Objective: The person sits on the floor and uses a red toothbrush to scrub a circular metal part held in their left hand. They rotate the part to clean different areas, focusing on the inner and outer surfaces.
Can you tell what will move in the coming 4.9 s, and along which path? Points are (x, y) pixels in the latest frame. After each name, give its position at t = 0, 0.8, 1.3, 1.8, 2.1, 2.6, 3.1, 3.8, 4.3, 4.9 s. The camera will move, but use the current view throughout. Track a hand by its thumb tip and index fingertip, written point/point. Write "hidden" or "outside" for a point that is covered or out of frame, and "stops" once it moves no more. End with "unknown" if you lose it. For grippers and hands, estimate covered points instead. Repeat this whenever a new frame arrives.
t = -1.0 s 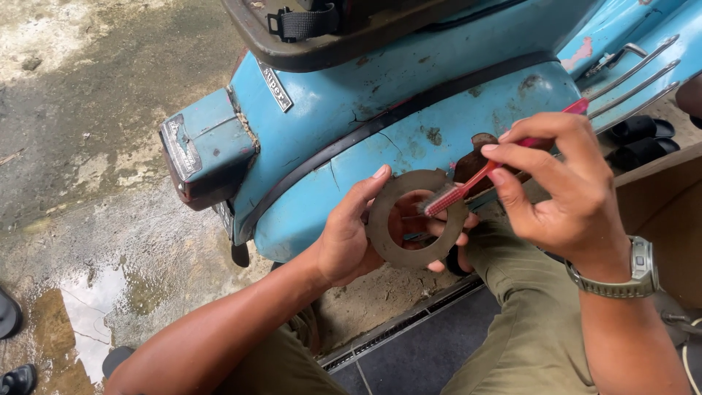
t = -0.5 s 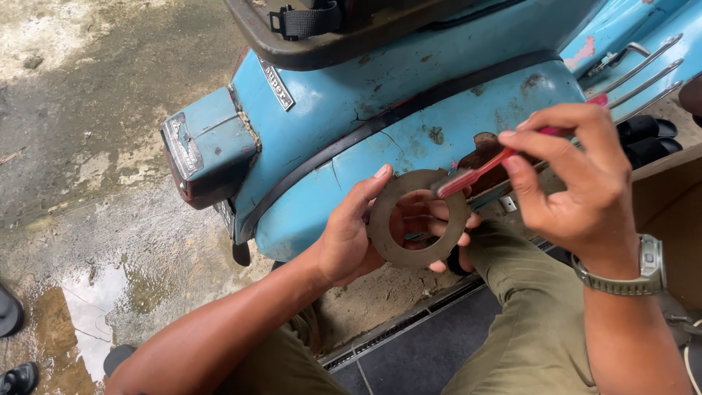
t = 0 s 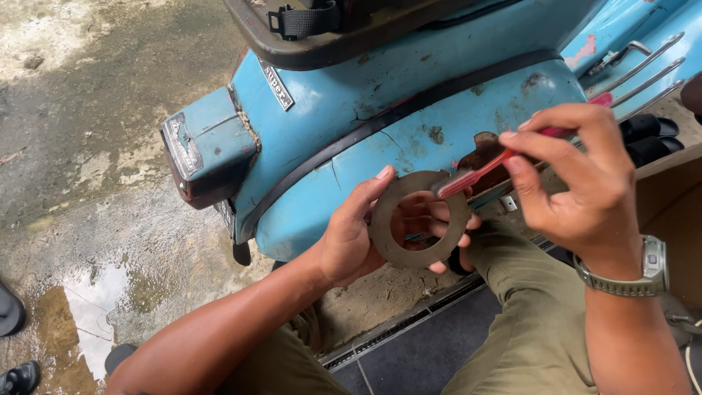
red toothbrush: (520, 147) (499, 162) (512, 153) (517, 147) (520, 146) (505, 154) (498, 161) (511, 152) (501, 158) (502, 155)
right hand: (511, 153)/(509, 141) (491, 174)/(488, 157) (506, 160)/(501, 145) (509, 156)/(508, 140) (514, 154)/(513, 137) (499, 161)/(497, 148) (491, 171)/(487, 156) (505, 161)/(500, 144) (496, 167)/(491, 150) (503, 165)/(493, 147)

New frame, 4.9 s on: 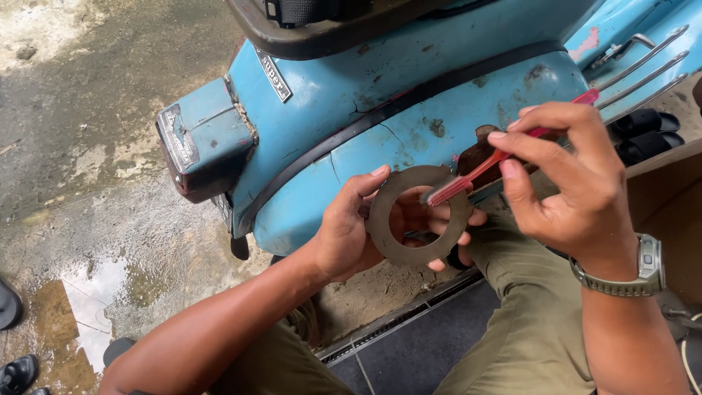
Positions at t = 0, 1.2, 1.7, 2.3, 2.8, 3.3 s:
left hand: (385, 166)/(464, 182) (386, 163)/(464, 183) (383, 160)/(462, 183) (377, 164)/(461, 187) (373, 163)/(463, 183) (366, 163)/(462, 179)

